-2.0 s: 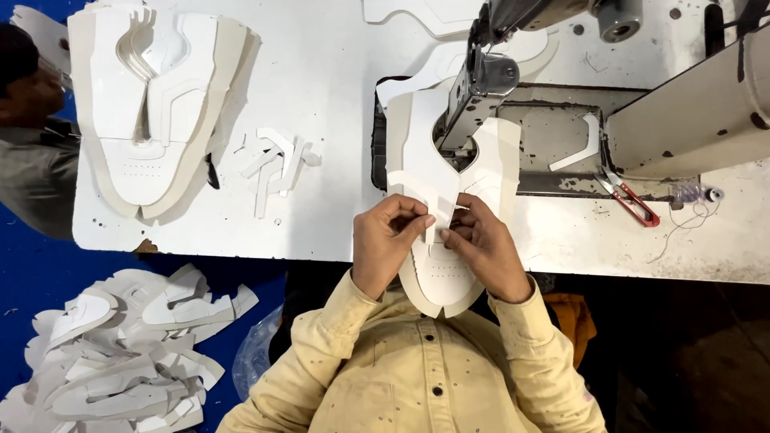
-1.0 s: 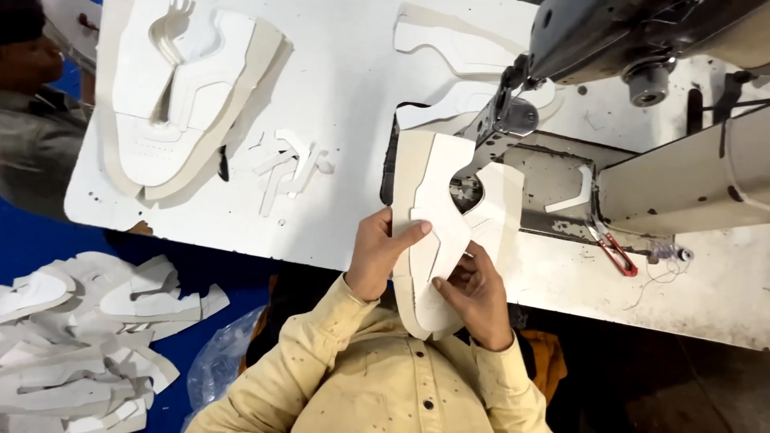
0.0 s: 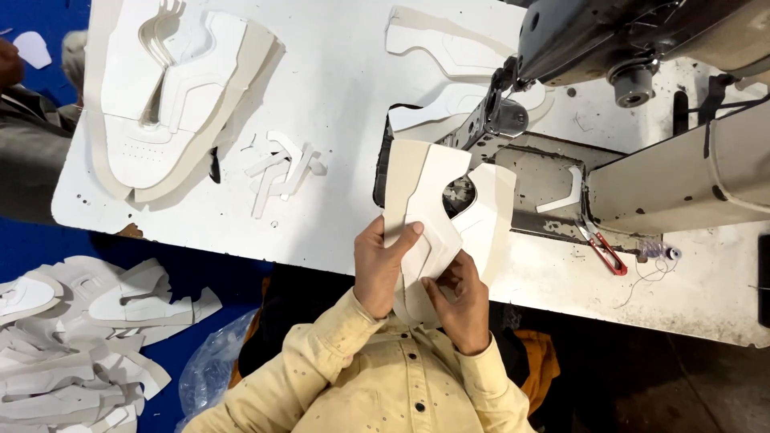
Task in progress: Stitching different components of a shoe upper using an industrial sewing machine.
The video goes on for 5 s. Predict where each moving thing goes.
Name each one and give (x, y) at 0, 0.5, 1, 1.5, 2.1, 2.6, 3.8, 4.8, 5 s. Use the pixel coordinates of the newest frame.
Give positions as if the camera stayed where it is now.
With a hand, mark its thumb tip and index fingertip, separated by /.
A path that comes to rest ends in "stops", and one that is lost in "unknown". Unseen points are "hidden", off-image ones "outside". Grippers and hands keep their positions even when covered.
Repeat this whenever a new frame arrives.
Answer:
white shoe upper with beige edging: (443, 229) (450, 241) (457, 194) (452, 161) (429, 156) (447, 180) (482, 177) (525, 154) (521, 157)
white angled overlay strip: (438, 243) (446, 254) (470, 198) (477, 156) (474, 140) (495, 147) (494, 128) (510, 134) (510, 138)
left hand: (418, 227)/(421, 220) (441, 227)/(436, 206) (485, 169)/(481, 126) (494, 126)/(496, 96) (485, 122)/(486, 84) (499, 121)/(488, 97) (497, 113)/(482, 74) (499, 123)/(466, 94) (496, 124)/(464, 98)
right hand: (426, 280)/(446, 246) (564, 245)/(584, 223) (542, 102)/(556, 63) (548, 130)/(550, 106) (556, 125)/(541, 102) (567, 131)/(539, 84) (558, 206)/(568, 179) (566, 210)/(616, 163) (555, 214)/(591, 173)

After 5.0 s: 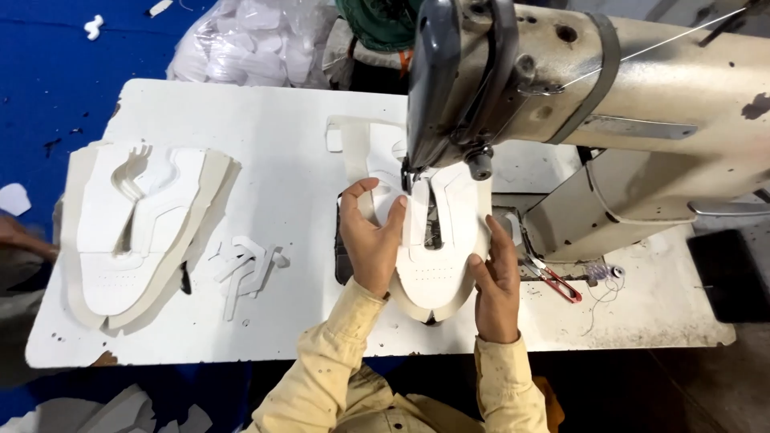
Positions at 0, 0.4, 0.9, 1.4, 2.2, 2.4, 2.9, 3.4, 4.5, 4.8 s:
white shoe upper with beige edging: (431, 219) (423, 218) (423, 208) (425, 204) (427, 212) (430, 209) (429, 194) (400, 187) (385, 213) (401, 217)
white angled overlay strip: (416, 207) (414, 206) (419, 196) (419, 191) (417, 198) (418, 196) (414, 184) (395, 179) (389, 201) (400, 223)
left hand: (402, 199)/(375, 184) (401, 198)/(378, 189) (408, 203)/(387, 178) (405, 193)/(386, 164) (409, 215)/(395, 194) (405, 219)/(393, 191) (401, 195)/(384, 164) (395, 207)/(375, 175) (373, 231)/(366, 217) (406, 257)/(402, 243)
right hand: (471, 258)/(491, 220) (464, 256)/(460, 236) (429, 249)/(424, 216) (433, 236)/(422, 201) (454, 264)/(473, 230) (446, 268)/(461, 234) (444, 243)/(458, 210) (642, 213)/(686, 187) (619, 233)/(665, 203) (475, 259)/(475, 238)

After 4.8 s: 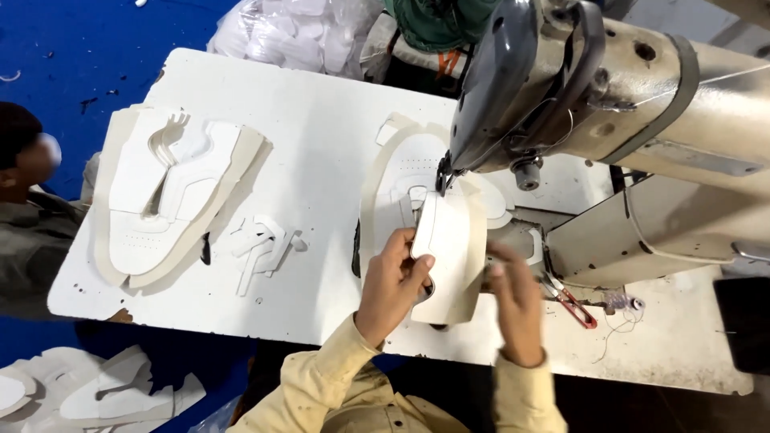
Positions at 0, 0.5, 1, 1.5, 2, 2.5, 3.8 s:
white shoe upper with beige edging: (427, 216) (419, 224) (407, 233) (424, 245) (415, 247) (426, 226) (426, 232)
white angled overlay strip: (425, 223) (421, 241) (420, 245) (406, 238) (410, 230) (423, 222) (416, 237)
black scissors: (438, 322) (428, 327) (413, 322) (443, 372) (466, 341) (478, 308) (471, 308)
left hand: (429, 257)/(425, 242) (362, 264)/(351, 245) (343, 283)/(352, 250) (394, 325)/(408, 286) (381, 322)/(397, 281) (388, 323)/(399, 269) (390, 279)/(382, 262)
right hand: (498, 267)/(500, 246) (451, 323)/(453, 305) (423, 322)/(425, 307) (442, 375)/(432, 361) (521, 385)/(441, 395) (525, 354)/(445, 361) (455, 309)/(465, 290)

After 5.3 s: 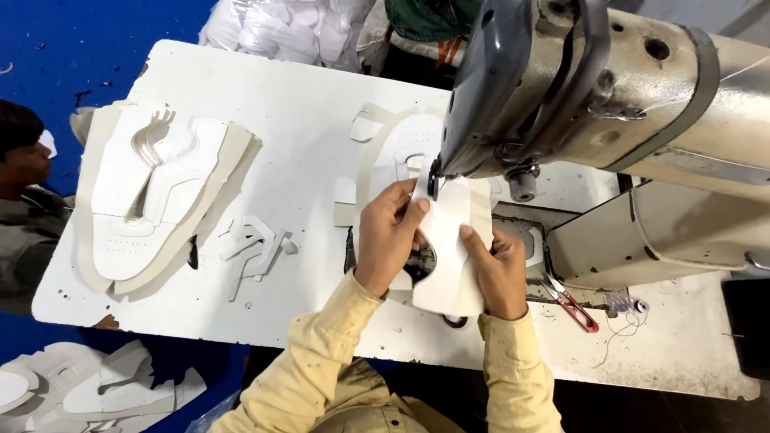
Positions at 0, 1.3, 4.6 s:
white shoe upper with beige edging: (433, 210) (431, 212) (378, 184)
white shoe upper with beige edging: (154, 195) (154, 195) (164, 176)
left hand: (425, 198)/(426, 183) (416, 244)/(406, 211) (159, 201)/(92, 203)
right hand: (464, 231)/(456, 230) (450, 236)/(446, 246) (563, 358)/(539, 345)

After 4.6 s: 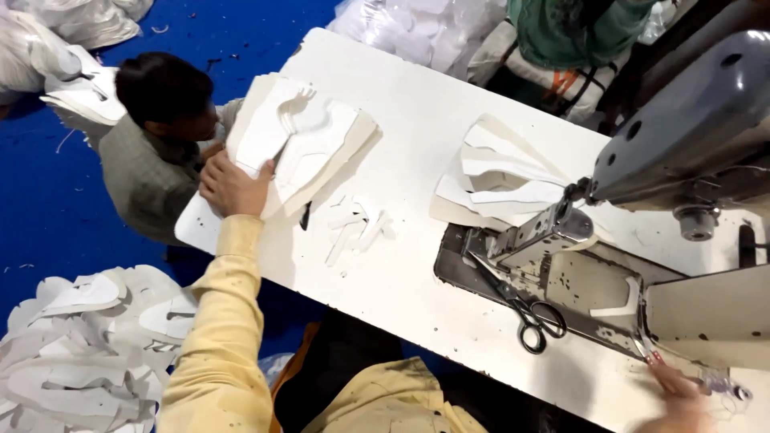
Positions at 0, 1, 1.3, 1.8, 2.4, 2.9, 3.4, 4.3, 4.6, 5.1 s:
white shoe upper with beige edging: (289, 142) (564, 389) (512, 321) (513, 324) (511, 315) (507, 313) (487, 307) (482, 311) stops
white angled overlay strip: hidden hidden hidden (325, 225) (315, 253) (350, 217) (387, 255) (437, 304) (456, 307) (456, 310)
left hand: (272, 164)/(223, 152) (478, 382)/(483, 363) (477, 347)/(479, 330) (319, 219)/(311, 215) (320, 250)/(317, 236) (358, 227)/(352, 219) (379, 259)/(394, 248) (447, 331)/(446, 316) (453, 332)/(451, 318) (455, 330)/(454, 316)
right hand: (622, 421)/(595, 401) (575, 400)/(582, 380) (552, 380)/(586, 355) (496, 367)/(516, 348) (502, 362)/(525, 348) (495, 355)/(515, 341) (484, 342)/(496, 318) (472, 338)/(477, 309) (474, 335)/(472, 310) (468, 339)/(469, 310)

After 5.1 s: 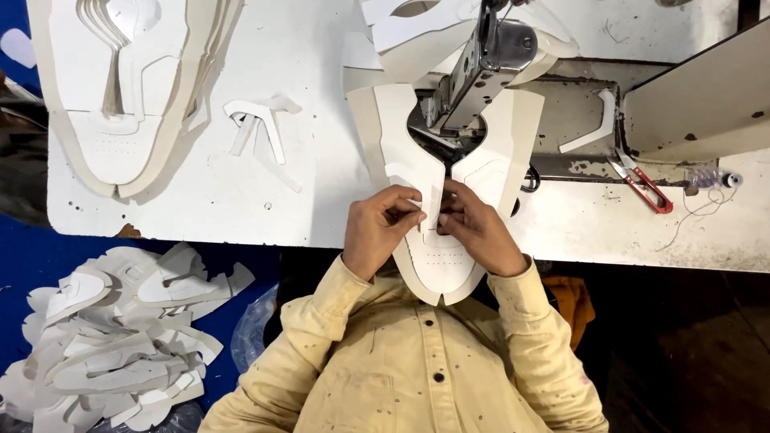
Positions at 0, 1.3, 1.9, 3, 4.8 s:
white shoe upper with beige edging: (443, 192) (450, 194) (472, 181) (456, 104) (472, 133)
white angled overlay strip: (421, 190) (446, 201) (467, 204) (460, 91) (484, 67)
left hand: (422, 215)/(418, 200) (432, 201)/(421, 170) (446, 190)/(447, 164) (493, 62)/(504, 14) (489, 33)/outside
right hand: (442, 219)/(438, 185) (440, 253)/(456, 205) (453, 253)/(479, 209) (480, 97)/(456, 124) (541, 225)/(556, 177)

